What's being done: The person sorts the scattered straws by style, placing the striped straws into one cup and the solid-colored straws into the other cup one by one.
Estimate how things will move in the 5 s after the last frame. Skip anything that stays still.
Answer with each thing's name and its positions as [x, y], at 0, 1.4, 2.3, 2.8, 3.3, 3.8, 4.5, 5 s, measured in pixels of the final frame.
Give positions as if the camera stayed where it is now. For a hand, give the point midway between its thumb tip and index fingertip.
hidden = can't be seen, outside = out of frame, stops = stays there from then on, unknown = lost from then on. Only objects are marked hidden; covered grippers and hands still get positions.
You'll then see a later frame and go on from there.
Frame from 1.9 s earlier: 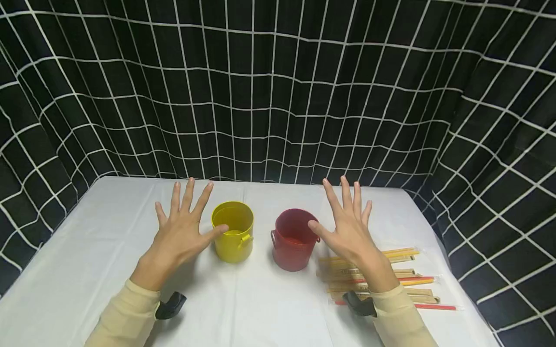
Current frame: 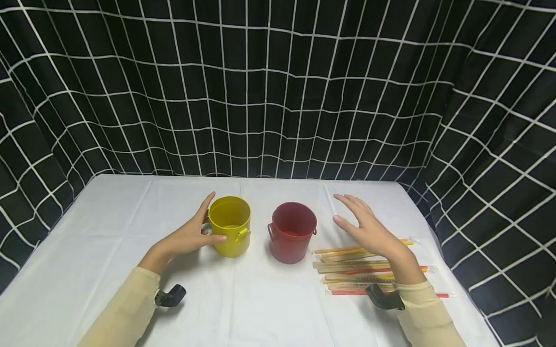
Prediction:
yellow wrapped straw: [362, 247] [365, 245] [364, 249] [363, 248] [364, 240] [365, 222] [369, 217] [370, 205]
left hand: [237, 209] [241, 222] [242, 227] stops
right hand: [340, 204] [359, 241] [358, 242] [359, 243] [359, 237] [361, 218] [363, 212] [368, 200]

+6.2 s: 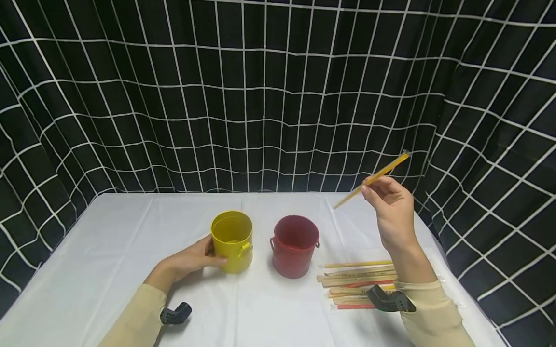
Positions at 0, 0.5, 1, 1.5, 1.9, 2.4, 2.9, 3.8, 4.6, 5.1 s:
yellow wrapped straw: [369, 181] [362, 172] [307, 180] [268, 193] [260, 198] [260, 201] stops
right hand: [367, 185] [354, 177] [311, 182] [281, 190] [272, 197] [271, 203] [284, 201] [337, 216] [347, 235] [350, 238]

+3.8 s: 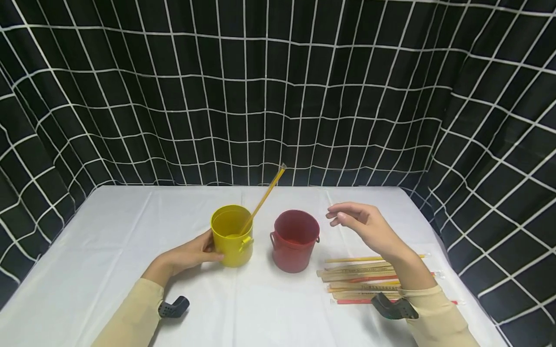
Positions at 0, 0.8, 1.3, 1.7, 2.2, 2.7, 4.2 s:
yellow wrapped straw: [374, 258] [374, 258] [374, 258] [374, 258] [374, 258] [371, 262] [369, 243]
right hand: [339, 211] [348, 231] [351, 234] [352, 240] [352, 242] [354, 247] [360, 229]

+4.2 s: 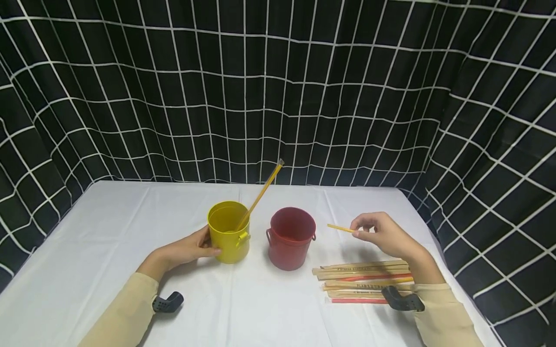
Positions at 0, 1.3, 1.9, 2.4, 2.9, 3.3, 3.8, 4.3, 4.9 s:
yellow wrapped straw: [362, 233] [362, 210] [354, 214] [355, 196] [330, 183] [311, 189] [296, 196] [282, 203] [267, 214]
right hand: [356, 228] [371, 199] [371, 202] [375, 185] [354, 172] [336, 178] [319, 186] [303, 194] [286, 203]

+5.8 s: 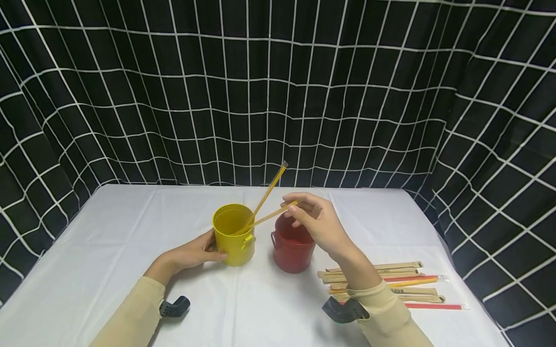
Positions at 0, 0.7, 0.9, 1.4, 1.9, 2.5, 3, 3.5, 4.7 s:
red wrapped straw: [388, 280] [388, 280] [388, 280] [388, 280] [388, 280] [396, 278] [391, 279] [394, 279] [397, 243]
right hand: [297, 201] [317, 190] [325, 185] [345, 198] [363, 248] [361, 274] [361, 274] [364, 271] [393, 229]

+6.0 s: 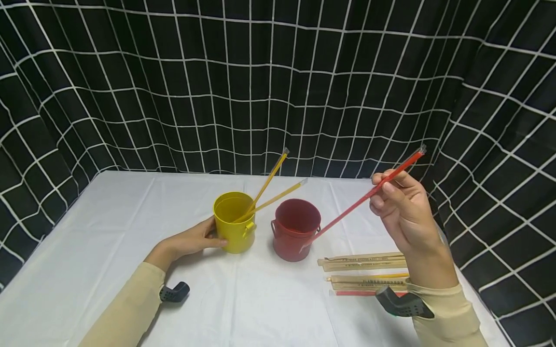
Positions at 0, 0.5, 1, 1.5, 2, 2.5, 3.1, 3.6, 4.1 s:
red wrapped straw: [367, 197] [351, 182] [326, 174] [289, 188] [273, 199] stops
right hand: [382, 182] [373, 167] [352, 163] [312, 174] [306, 174] [326, 163] [343, 171] [359, 214] [374, 247]

